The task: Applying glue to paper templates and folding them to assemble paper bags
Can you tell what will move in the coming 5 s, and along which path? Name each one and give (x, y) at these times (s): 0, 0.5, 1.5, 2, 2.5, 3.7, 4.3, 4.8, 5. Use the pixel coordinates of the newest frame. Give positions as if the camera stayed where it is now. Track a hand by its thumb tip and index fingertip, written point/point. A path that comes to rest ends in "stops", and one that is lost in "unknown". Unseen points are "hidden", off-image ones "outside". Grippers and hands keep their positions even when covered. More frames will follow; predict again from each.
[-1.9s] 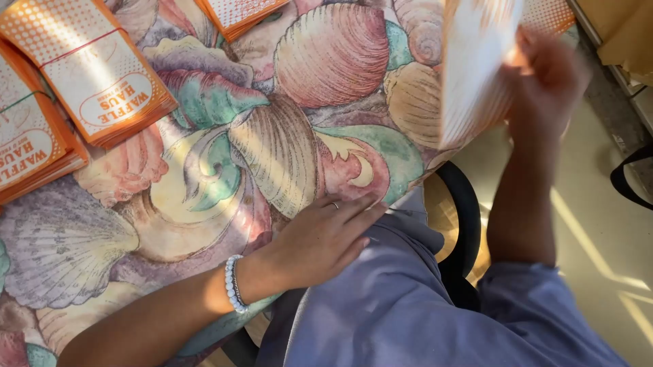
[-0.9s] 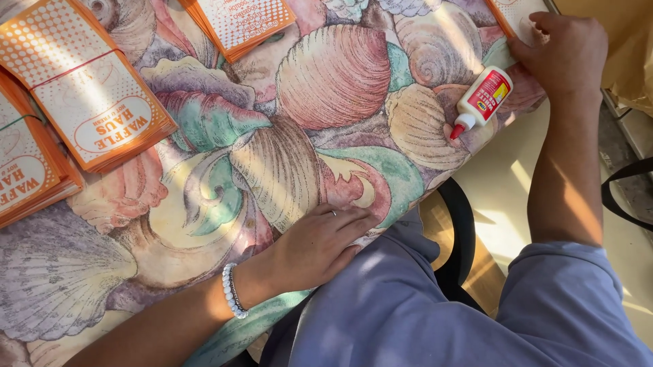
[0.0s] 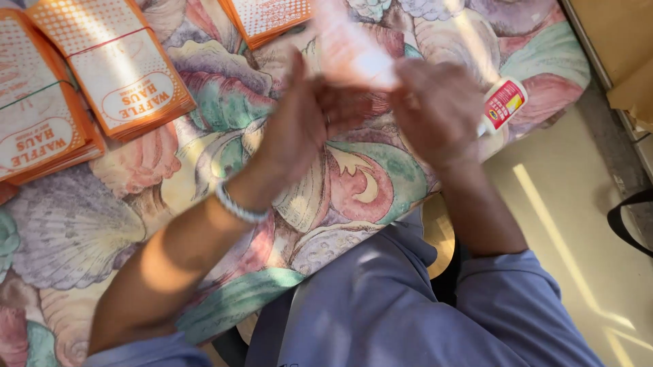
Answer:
stack of folded orange and white paper bags: (352, 49) (375, 92) (344, 114) (338, 112) (328, 116) (337, 105) (329, 104) (327, 101) (322, 96)
left hand: (295, 54)/(360, 72) (327, 100)/(307, 121) (329, 107)/(320, 80) (325, 104)/(323, 104) (328, 103)/(323, 103) (323, 97)/(321, 92) (318, 92)/(317, 90) (315, 91)/(315, 89) (313, 90)/(314, 87)
right hand: (414, 72)/(398, 65) (372, 85)/(447, 20) (371, 103)/(399, 30) (390, 104)/(395, 39) (376, 94)/(384, 56) (384, 76)/(398, 52) (407, 67)/(424, 71) (410, 68)/(427, 74) (395, 70)/(418, 78)

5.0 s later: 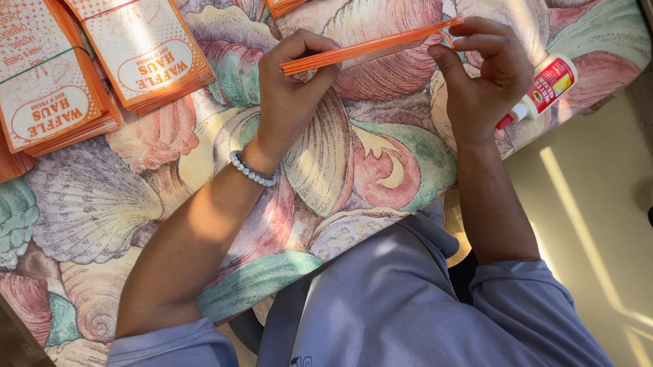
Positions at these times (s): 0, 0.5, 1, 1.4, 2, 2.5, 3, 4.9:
stack of folded orange and white paper bags: (369, 49) (370, 43) (375, 49) (390, 57) (389, 63) (388, 68) (384, 81) outside
left hand: (339, 59)/(341, 56) (344, 56)/(341, 54) (353, 62)/(345, 59) (356, 60)/(343, 41) (355, 71)/(342, 26) (355, 70)/(348, 68) (353, 73)/(348, 76) outside
right hand: (431, 39)/(458, 47) (424, 40)/(442, 42) outside (470, 31)/(469, 30) (467, 51)/(467, 37) (469, 54)/(479, 46) (478, 76)/(490, 56) unknown

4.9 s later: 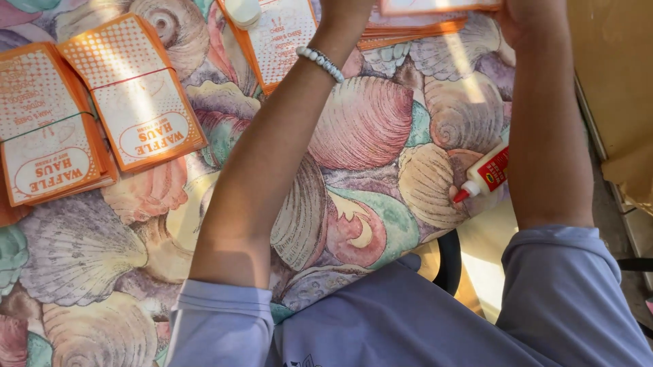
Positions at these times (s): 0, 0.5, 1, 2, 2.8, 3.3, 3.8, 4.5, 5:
stack of folded orange and white paper bags: (439, 6) (444, 23) hidden hidden hidden hidden hidden hidden hidden
bunch of Waffle Haus paper templates: hidden hidden hidden hidden hidden hidden hidden (297, 89) (323, 104)
left hand: (348, 16)/outside (336, 23)/(342, 2) (257, 54)/(276, 39) (257, 92)/(260, 82) (260, 86)/(255, 81) unknown

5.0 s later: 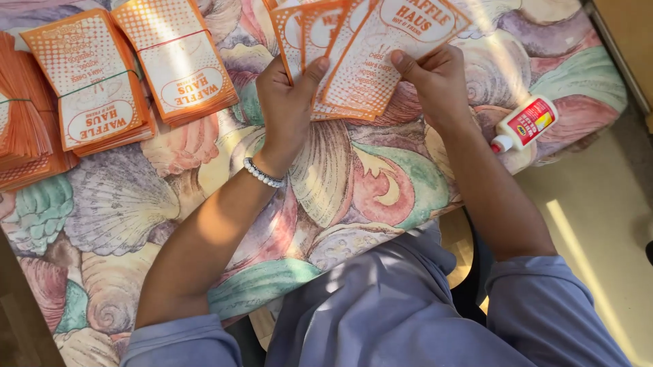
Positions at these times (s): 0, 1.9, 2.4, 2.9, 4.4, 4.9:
bunch of Waffle Haus paper templates: (352, 56) (371, 133) (371, 133) (371, 133) (351, 78) (358, 92)
left hand: (326, 59)/(311, 80) (352, 102)/(307, 44) outside outside (326, 94)/(300, 59) (324, 88)/(323, 85)

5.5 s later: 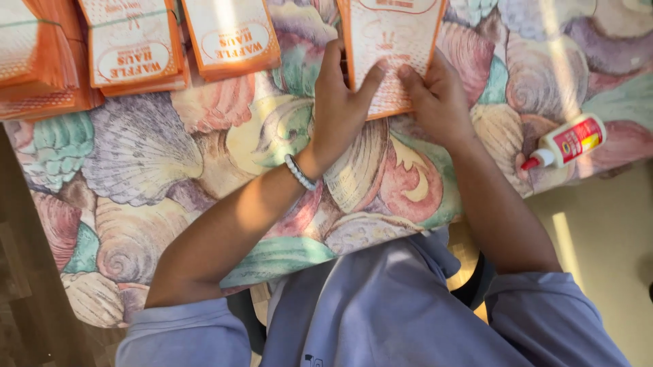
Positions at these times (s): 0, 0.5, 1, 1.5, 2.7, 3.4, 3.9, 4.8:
bunch of Waffle Haus paper templates: (392, 46) (463, 31) (463, 30) (435, 38) (391, 42) (392, 51) stops
Waffle Haus paper template with white inside: hidden hidden hidden hidden hidden (428, 104) (403, 119) (437, 116)
left hand: (383, 61)/(364, 38) (385, 19)/outside (370, 0)/(368, 19) outside (367, 69)/(367, 43) (400, 149)/(403, 144) (402, 124)/(430, 123) (389, 187)/(384, 167)
right hand: (402, 68)/(400, 46) (475, 55)/(487, 35) (474, 59)/(487, 33) (455, 66)/(462, 37) (402, 68)/(400, 61) (436, 142)/(520, 102) (413, 165)/(413, 133) (497, 162)/(482, 134)

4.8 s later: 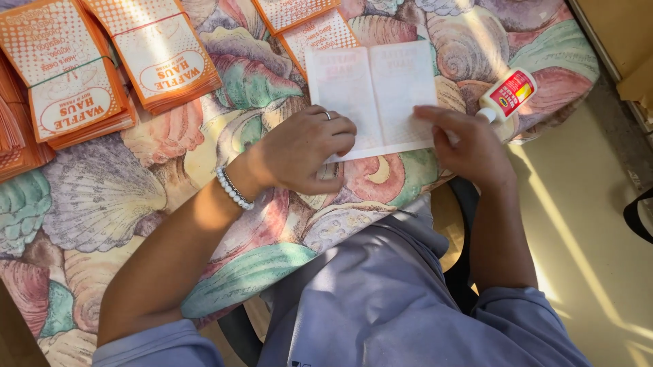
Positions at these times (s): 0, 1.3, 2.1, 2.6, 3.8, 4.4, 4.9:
white glue bottle with red cap: (507, 96) (437, 138) (452, 135) (418, 156) (424, 153) (441, 149) (470, 131)
Waffle Haus paper template with white inside: (372, 99) (381, 97) (378, 102) (384, 103) (385, 108) stops
left hand: (343, 174)/(336, 157) (372, 142)/(390, 120) (362, 175)/(393, 127) (355, 173)/(391, 126) (352, 166)/(390, 126) stops
right hand: (441, 130)/(419, 107) (422, 139)/(444, 121) (428, 134)/(456, 129) (393, 151)/(425, 134) (406, 143)/(426, 137) (425, 134)/(452, 123) (454, 124)/(490, 128)

